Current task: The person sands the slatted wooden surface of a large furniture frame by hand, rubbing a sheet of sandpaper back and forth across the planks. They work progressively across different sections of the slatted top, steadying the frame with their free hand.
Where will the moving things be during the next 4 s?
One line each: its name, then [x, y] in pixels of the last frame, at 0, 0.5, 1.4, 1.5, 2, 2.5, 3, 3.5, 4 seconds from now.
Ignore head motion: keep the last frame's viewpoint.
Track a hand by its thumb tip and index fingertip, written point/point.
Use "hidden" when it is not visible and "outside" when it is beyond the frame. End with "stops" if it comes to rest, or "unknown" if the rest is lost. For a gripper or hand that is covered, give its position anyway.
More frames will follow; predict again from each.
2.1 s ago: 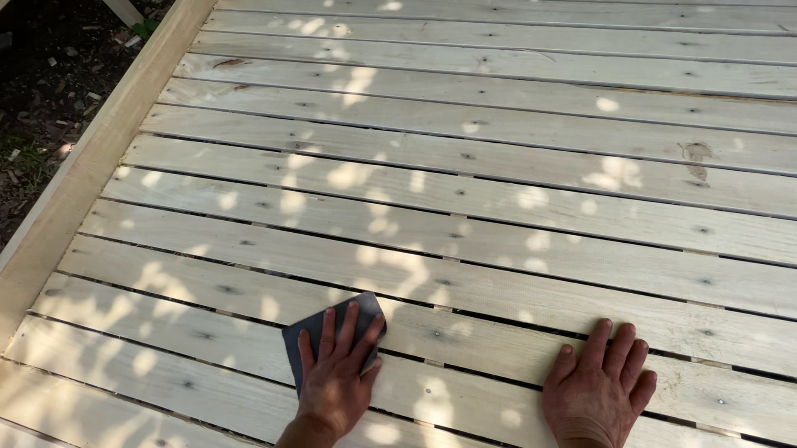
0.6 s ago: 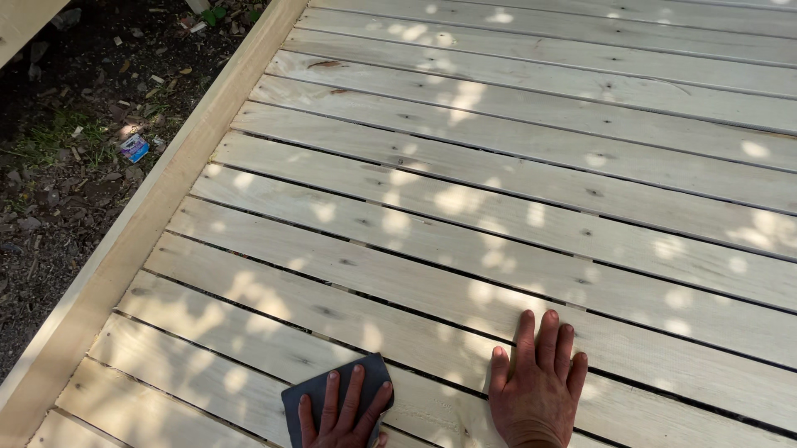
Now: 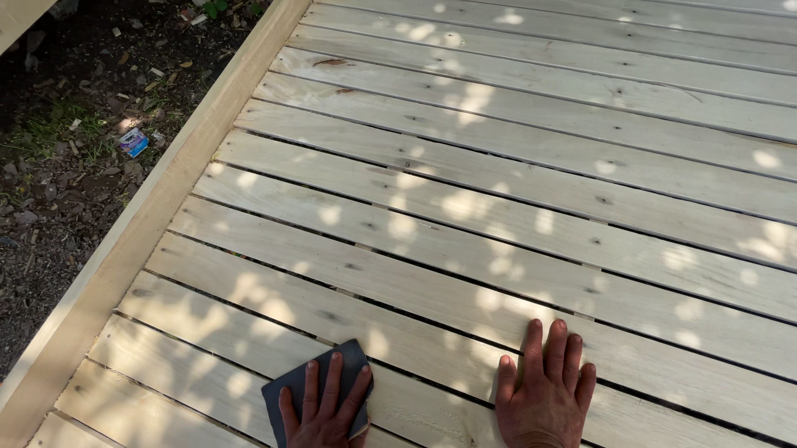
dark gray sandpaper sheet: [318, 389] [372, 384] [390, 302] [392, 296] [368, 284] [299, 316] [234, 336] [217, 335] [254, 359]
left hand: [369, 409]/[364, 364] [424, 388]/[414, 345] [432, 318]/[432, 277] [435, 312]/[432, 268] [411, 297]/[412, 259] [346, 324]/[343, 286] [281, 338]/[275, 299] [259, 342]/[258, 306] [289, 383]/[294, 339]
right hand: [508, 357]/[540, 320] [516, 357]/[540, 319] [517, 355]/[538, 318] [516, 356]/[537, 319] [519, 358]/[539, 321] [529, 354]/[550, 318] [465, 344]/[495, 303] [373, 339]/[401, 290] [379, 339]/[401, 292]

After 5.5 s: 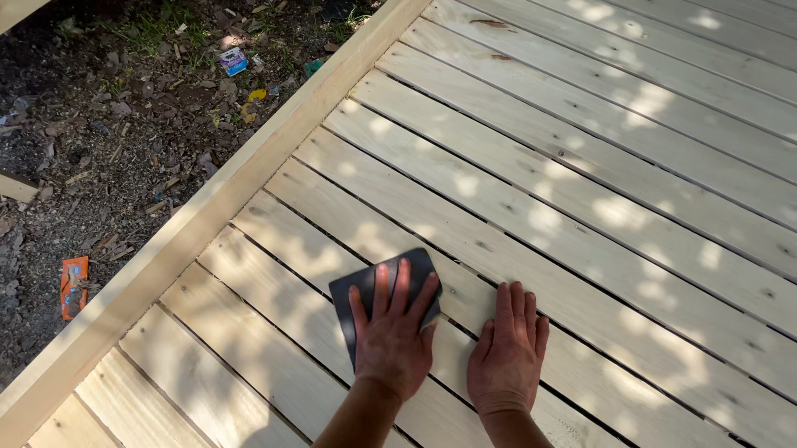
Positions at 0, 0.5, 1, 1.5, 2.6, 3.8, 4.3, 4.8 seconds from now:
dark gray sandpaper sheet: [386, 302] [372, 309] [218, 290] [228, 285] [236, 268] [335, 338] [395, 327] [492, 331]
left hand: [434, 325]/[432, 278] [418, 326]/[417, 281] [270, 287]/[257, 250] [280, 294]/[270, 252] [285, 272]/[275, 235] [385, 363]/[379, 307] [444, 354]/[441, 305] [541, 364]/[541, 315]
right hand: [492, 320]/[504, 282] [508, 343]/[527, 311] [396, 331]/[434, 284] [402, 331]/[439, 284] [402, 325]/[439, 278] [430, 321]/[444, 284] [601, 398]/[614, 364] [642, 429]/[669, 398]

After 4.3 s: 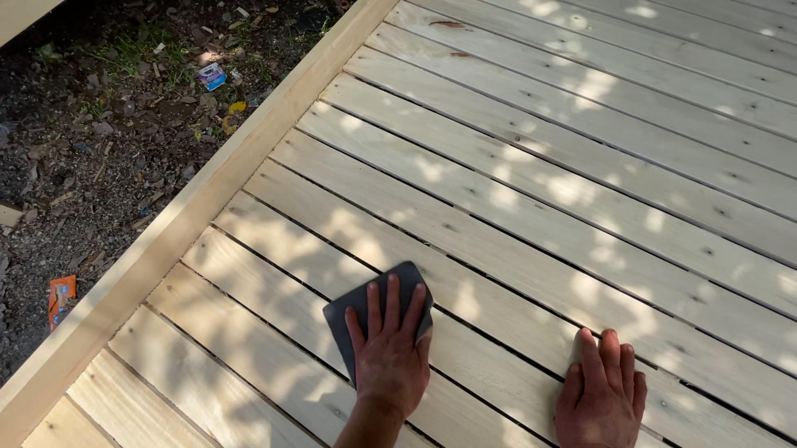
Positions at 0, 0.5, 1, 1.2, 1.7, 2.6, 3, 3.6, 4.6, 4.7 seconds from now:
dark gray sandpaper sheet: [379, 316] [470, 312] [477, 304] [494, 405] [431, 416] [466, 332] [493, 404] [522, 408] outside [507, 421]
left hand: [427, 338]/[421, 292] [517, 339]/[514, 292] [517, 333]/[515, 293] [534, 435]/[545, 384] [478, 434]/[464, 374] [515, 358]/[508, 311] [535, 435]/[538, 384] [564, 434]/[578, 389] outside outside/[564, 417]
right hand: [576, 368]/[586, 335] [616, 393]/[639, 362] [603, 390]/[632, 360] [597, 387]/[628, 358] [591, 383]/[624, 354] [588, 378]/[624, 350] [594, 386]/[612, 350] [702, 439]/[742, 416] [689, 437]/[728, 414] [692, 438]/[734, 415]

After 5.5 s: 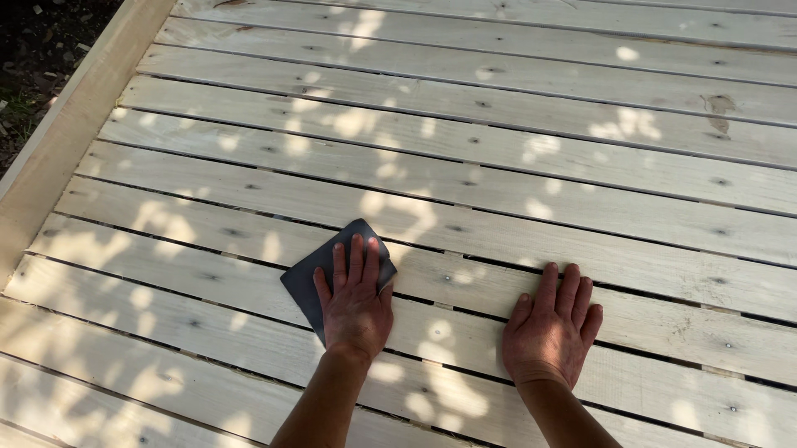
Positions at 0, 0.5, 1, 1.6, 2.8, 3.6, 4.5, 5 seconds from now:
dark gray sandpaper sheet: [339, 277] [298, 338] [334, 384] [303, 354] [320, 348] [464, 386] [297, 339] [466, 388]
left hand: [393, 294]/[377, 251] [353, 351]/[338, 307] [372, 418]/[377, 367] [318, 394]/[336, 371] [336, 408]/[351, 401] outside/[489, 443] [305, 394]/[317, 376] outside/[487, 445]
right hand: [527, 296]/[555, 266] [538, 313]/[554, 276] [564, 357]/[584, 318] [560, 355]/[583, 316] [557, 355]/[581, 317] [560, 355]/[581, 316] [566, 355]/[586, 316] [576, 360]/[586, 321]

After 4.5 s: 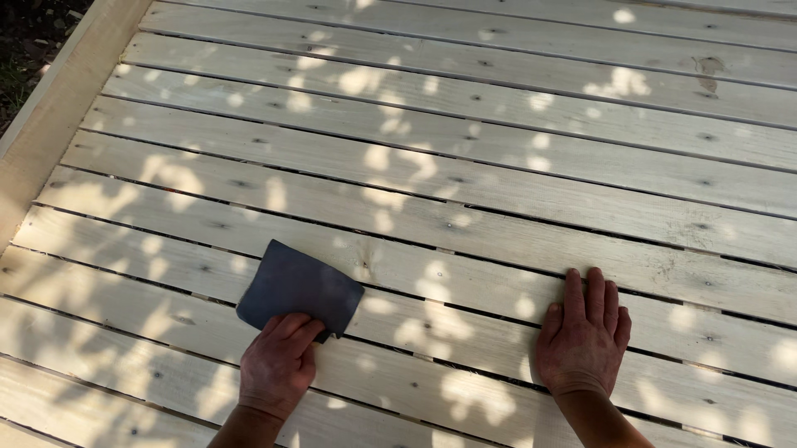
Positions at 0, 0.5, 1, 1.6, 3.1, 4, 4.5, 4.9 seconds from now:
dark gray sandpaper sheet: [300, 291] [461, 337] [452, 328] [491, 332] [383, 334] [579, 362] [605, 335] [481, 281]
left hand: [308, 342]/[320, 325] [475, 397]/[481, 387] [465, 389]/[475, 380] [504, 391]/[517, 384] [413, 353]/[424, 338] [624, 406]/[634, 357] [657, 377]/[659, 321] [531, 283]/[509, 244]
right hand: [556, 306]/[576, 270] [566, 310]/[575, 275] [575, 303]/[568, 276] [662, 345]/[662, 317] [639, 337]/[643, 306] [709, 340]/[742, 316] [696, 345]/[741, 324] [696, 352]/[737, 331]

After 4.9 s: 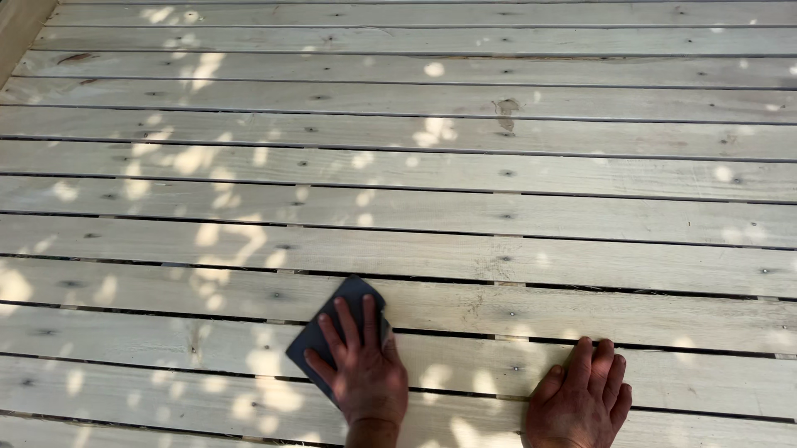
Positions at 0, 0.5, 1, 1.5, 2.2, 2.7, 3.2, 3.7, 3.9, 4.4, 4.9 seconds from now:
dark gray sandpaper sheet: [340, 336] [299, 307] [318, 305] [371, 302] [397, 278] [388, 277] [462, 276] [533, 310] [530, 286] [549, 282] [536, 288]
left hand: [390, 329]/[365, 294] [352, 290]/[331, 260] [362, 292]/[350, 263] [415, 295]/[399, 264] [441, 259]/[412, 233] [431, 259]/[407, 234] [497, 279]/[491, 240] [579, 325]/[569, 285] [582, 304]/[568, 266] [599, 312]/[590, 265] [582, 316]/[575, 269]
right hand: [558, 367]/[592, 341] [558, 366]/[589, 341] [542, 364]/[573, 336] [581, 334]/[591, 297] [643, 302]/[656, 269] [642, 308]/[654, 275] stops

